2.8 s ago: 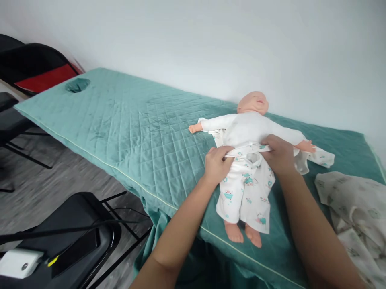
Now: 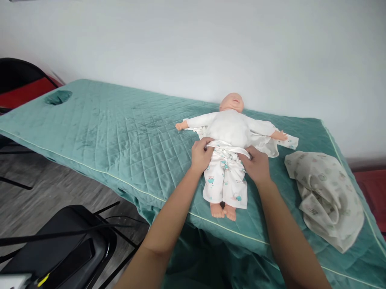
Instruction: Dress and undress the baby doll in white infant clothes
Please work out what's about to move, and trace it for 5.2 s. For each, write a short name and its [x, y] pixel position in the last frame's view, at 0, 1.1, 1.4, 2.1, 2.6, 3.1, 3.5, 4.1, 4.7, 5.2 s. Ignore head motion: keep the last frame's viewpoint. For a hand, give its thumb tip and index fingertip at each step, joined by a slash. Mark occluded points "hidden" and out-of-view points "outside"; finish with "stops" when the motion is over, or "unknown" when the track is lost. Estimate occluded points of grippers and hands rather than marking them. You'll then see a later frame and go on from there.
white baby pants with teal prints: [226, 174] [226, 172] [225, 162] [226, 169] [225, 172] [224, 171] [224, 171] [225, 171] [226, 173] [223, 175]
left hand: [209, 147]/[215, 142] [212, 142]/[218, 138] [212, 133]/[218, 129] [211, 154]/[214, 150] [210, 153]/[214, 149] [210, 153]/[214, 150] [210, 152]/[213, 151] [210, 152]/[214, 151] [211, 173]/[213, 169] [213, 173]/[212, 165]
right hand: [239, 154]/[244, 159] [238, 158]/[242, 159] [235, 147]/[240, 148] [236, 151]/[242, 150] [233, 164]/[238, 169] [234, 163]/[238, 167] [233, 163]/[237, 167] [233, 163]/[238, 167] [238, 162]/[240, 161] [226, 194]/[232, 181]

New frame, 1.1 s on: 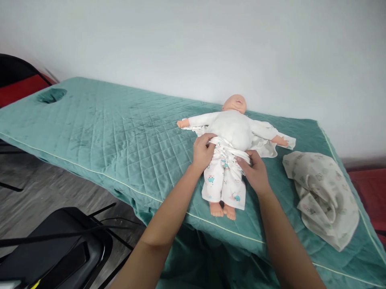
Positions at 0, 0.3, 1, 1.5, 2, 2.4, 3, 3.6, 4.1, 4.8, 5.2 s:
white baby pants with teal prints: [226, 173] [225, 162] [226, 169] [225, 172] [224, 171] [224, 171] [224, 171] [226, 173] [222, 175] [223, 185] [224, 229]
left hand: [211, 142]/[217, 138] [212, 133]/[217, 129] [210, 154]/[213, 151] [209, 153]/[214, 149] [210, 153]/[213, 150] [210, 152]/[213, 151] [210, 152]/[214, 151] [211, 173]/[213, 169] [213, 173]/[212, 165] [219, 205]/[219, 182] [206, 247]/[218, 216]
right hand: [238, 158]/[242, 159] [234, 147]/[239, 148] [236, 151]/[241, 150] [233, 164]/[238, 169] [233, 163]/[237, 167] [233, 163]/[237, 167] [233, 163]/[237, 167] [237, 162]/[239, 161] [226, 194]/[231, 182] [227, 205]/[235, 190] [246, 265]/[246, 235]

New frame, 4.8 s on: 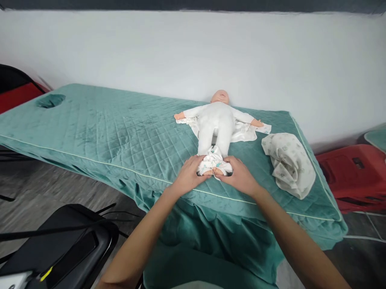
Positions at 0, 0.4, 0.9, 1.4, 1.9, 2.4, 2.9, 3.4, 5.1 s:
baby doll with white cloth body: [217, 123] [217, 123] [217, 123] [217, 123] [215, 123] [213, 118] [160, 113] [147, 112] [147, 112]
white baby pants with teal prints: [213, 163] [213, 187] [184, 184] [171, 148] [164, 146] [164, 146] [164, 146] [164, 146] [160, 182]
white baby shirt with teal prints: [244, 131] [244, 131] [244, 131] [244, 131] [244, 131] [244, 131] [244, 131] [217, 133] [173, 174]
left hand: [210, 176]/[209, 158] [200, 195]/[208, 174] [154, 154]/[159, 149] [154, 113]/[161, 114] [205, 139]/[201, 133] [207, 133]/[207, 124] [145, 114]/[152, 120] [128, 116]/[128, 115] [149, 182]/[151, 171]
right hand: [217, 174]/[222, 164] [226, 195]/[227, 182] [188, 159]/[188, 165] [183, 131]/[191, 127] [220, 104]/[235, 98] [215, 97]/[228, 95] [168, 95]/[183, 91] [184, 102]/[191, 110] [130, 203]/[129, 181]

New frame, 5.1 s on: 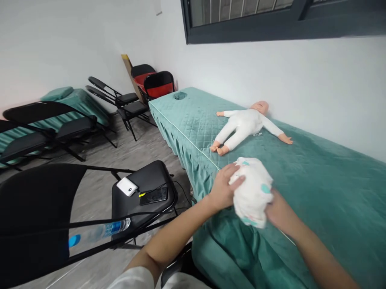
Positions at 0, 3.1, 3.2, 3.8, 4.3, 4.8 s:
white baby pants with teal prints: [252, 191] [168, 181] stops
cream baby shirt with faint prints: hidden hidden outside [327, 195] [321, 191] [341, 202]
cream baby pants with faint prints: hidden hidden outside [306, 165] [305, 165] [332, 185]
left hand: [241, 185]/[247, 177] [312, 199]/[311, 194] [317, 198]/[313, 185] [298, 173]/[284, 159] [296, 174]/[292, 165] [299, 169]/[299, 171]

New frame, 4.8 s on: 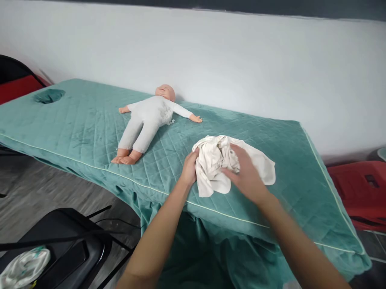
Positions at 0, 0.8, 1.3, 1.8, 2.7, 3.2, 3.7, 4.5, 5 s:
cream baby shirt with faint prints: [232, 163] [222, 164] [224, 164] [224, 163] [253, 150] [239, 157] [233, 157] [234, 145] [235, 146]
cream baby pants with faint prints: [220, 155] [278, 173] [318, 185] [333, 199] [330, 200] stops
left hand: [201, 149]/[205, 149] [190, 146]/[201, 146] [194, 145]/[200, 145] [196, 142]/[196, 142] [194, 126]/[199, 118] [204, 131]/[205, 124] [219, 141]/[217, 136] [224, 132]/[220, 122] [225, 131]/[220, 125]

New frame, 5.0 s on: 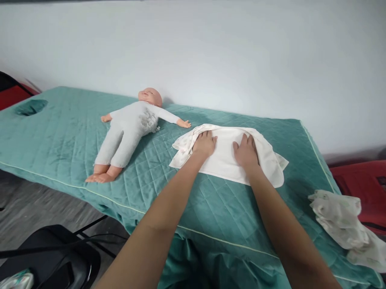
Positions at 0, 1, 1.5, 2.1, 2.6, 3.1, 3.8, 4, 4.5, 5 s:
left hand: [215, 137]/[210, 130] [171, 156]/[177, 138] [171, 131]/[172, 134] [176, 145]/[178, 145] [182, 163]/[182, 155] [210, 173]/[210, 172] [186, 160]/[187, 155] [191, 162]/[190, 153] stops
right hand: [235, 142]/[243, 135] [219, 174]/[223, 159] [203, 131]/[209, 126] [211, 135]/[213, 128] [205, 140]/[211, 132] [218, 136]/[222, 130] [204, 139]/[203, 132] [213, 139]/[208, 137] [203, 139]/[209, 125] [249, 142]/[247, 137]

